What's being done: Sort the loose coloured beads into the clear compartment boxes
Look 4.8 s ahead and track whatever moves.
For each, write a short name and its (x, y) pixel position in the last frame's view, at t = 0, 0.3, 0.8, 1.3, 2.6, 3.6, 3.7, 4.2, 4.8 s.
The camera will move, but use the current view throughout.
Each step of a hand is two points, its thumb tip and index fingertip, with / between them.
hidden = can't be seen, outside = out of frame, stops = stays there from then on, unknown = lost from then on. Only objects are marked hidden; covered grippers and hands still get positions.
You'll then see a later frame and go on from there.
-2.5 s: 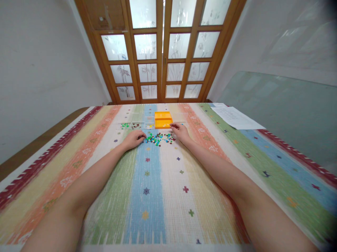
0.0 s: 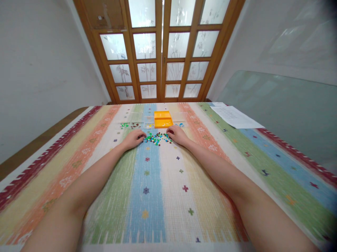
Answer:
blue bead: hidden hidden (165, 135) (165, 136) (180, 122) hidden hidden hidden hidden
green bead: hidden hidden hidden hidden (145, 138) (144, 136) (143, 134) (129, 125) (129, 124)
left hand: (144, 138)/(146, 138) (144, 138)/(146, 138) (144, 138)/(147, 137) (144, 138)/(147, 137) (144, 140)/(146, 139) (145, 138)/(146, 138) (144, 137)/(145, 137) (131, 126)/(132, 125) (130, 127)/(131, 125)
right hand: (169, 133)/(167, 134) (169, 135)/(167, 135) (167, 135)/(165, 136) (168, 137)/(164, 137) (182, 123)/(180, 123) (175, 127)/(172, 127) stops

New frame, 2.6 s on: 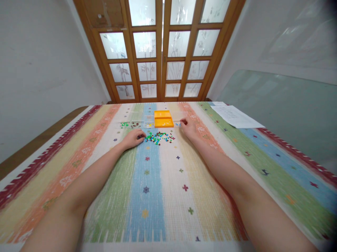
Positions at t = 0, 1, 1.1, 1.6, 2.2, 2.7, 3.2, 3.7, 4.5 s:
green bead: (145, 138) (144, 135) (143, 134) (129, 124) (129, 124) hidden hidden hidden hidden
brown bead: hidden hidden hidden hidden hidden (145, 142) (140, 130) (134, 125) hidden
left hand: (144, 139)/(146, 139) (145, 138)/(146, 138) (144, 137)/(145, 136) (131, 126)/(132, 124) (130, 127)/(131, 124) (145, 144)/(145, 143) (141, 134)/(141, 134) (135, 126)/(134, 126) (135, 128)/(136, 123)
right hand: (182, 122)/(180, 122) (175, 127)/(173, 127) stops

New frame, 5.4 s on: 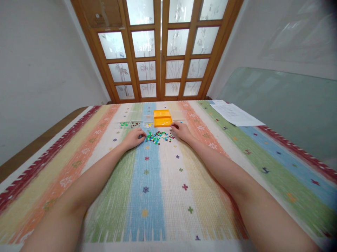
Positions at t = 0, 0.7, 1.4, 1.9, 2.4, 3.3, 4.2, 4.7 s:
left hand: (144, 138)/(146, 138) (141, 139)/(144, 139) (150, 136)/(150, 137) (153, 137)/(153, 137) (154, 137)/(154, 138) (149, 137)/(150, 138) (150, 137)/(153, 134) (147, 137)/(151, 136)
right hand: (173, 128)/(171, 128) (172, 128)/(170, 128) (159, 136)/(157, 136) (157, 137)/(155, 138) (157, 136)/(155, 137) (168, 128)/(165, 129) stops

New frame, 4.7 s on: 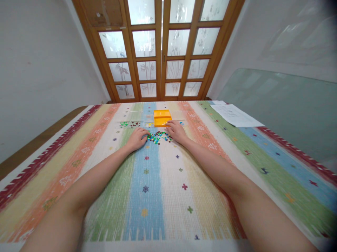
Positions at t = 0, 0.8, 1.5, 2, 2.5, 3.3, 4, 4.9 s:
green bead: (147, 135) (146, 130) (124, 123) (124, 123) hidden hidden hidden hidden
left hand: (147, 137)/(151, 136) (146, 134)/(149, 132) (123, 125)/(125, 122) (123, 125)/(124, 121) (125, 126)/(127, 121) (146, 141)/(149, 141) (147, 143)/(149, 142) (149, 142)/(150, 142)
right hand: (167, 127)/(164, 126) (165, 132)/(164, 135) (164, 133)/(163, 136) (164, 133)/(163, 135) (165, 132)/(164, 135) (165, 132)/(164, 135) (165, 132)/(164, 135) (167, 137)/(165, 138)

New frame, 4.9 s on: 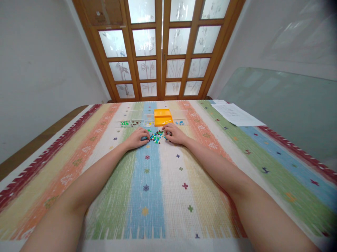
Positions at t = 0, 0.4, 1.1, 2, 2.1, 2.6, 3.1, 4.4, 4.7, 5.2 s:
brown bead: (149, 139) (147, 135) (134, 125) hidden hidden hidden hidden hidden hidden hidden
blue bead: hidden hidden (164, 133) (170, 125) (172, 122) (176, 120) hidden hidden hidden hidden
left hand: (150, 141)/(150, 142) (147, 137)/(148, 136) (134, 126)/(134, 124) (134, 128)/(135, 122) (134, 128)/(135, 122) (134, 128)/(136, 122) (141, 132)/(145, 128) (126, 123)/(130, 121) (124, 123)/(127, 120) (146, 135)/(148, 135)
right hand: (167, 136)/(166, 137) (166, 139)/(165, 139) (165, 134)/(165, 135) (171, 127)/(169, 126) (174, 124)/(171, 123) (178, 122)/(176, 118) (179, 121)/(177, 118) (172, 126)/(168, 127) stops

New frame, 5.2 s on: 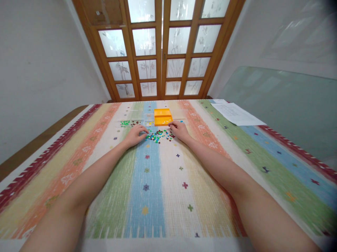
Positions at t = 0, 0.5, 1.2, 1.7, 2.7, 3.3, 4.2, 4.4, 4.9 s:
green bead: hidden hidden hidden hidden hidden (148, 137) (137, 126) (131, 124) (128, 121)
left hand: (146, 135)/(148, 134) (148, 140)/(151, 140) (150, 139)/(150, 139) (152, 142)/(152, 142) (145, 135)/(148, 135) (148, 138)/(150, 136) (137, 128)/(137, 127) (131, 125)/(131, 124) (129, 125)/(129, 121)
right hand: (172, 126)/(168, 127) (172, 127)/(167, 127) (162, 137)/(160, 138) (159, 143)/(158, 143) (171, 123)/(170, 123) (170, 124)/(169, 121) (170, 125)/(168, 123) stops

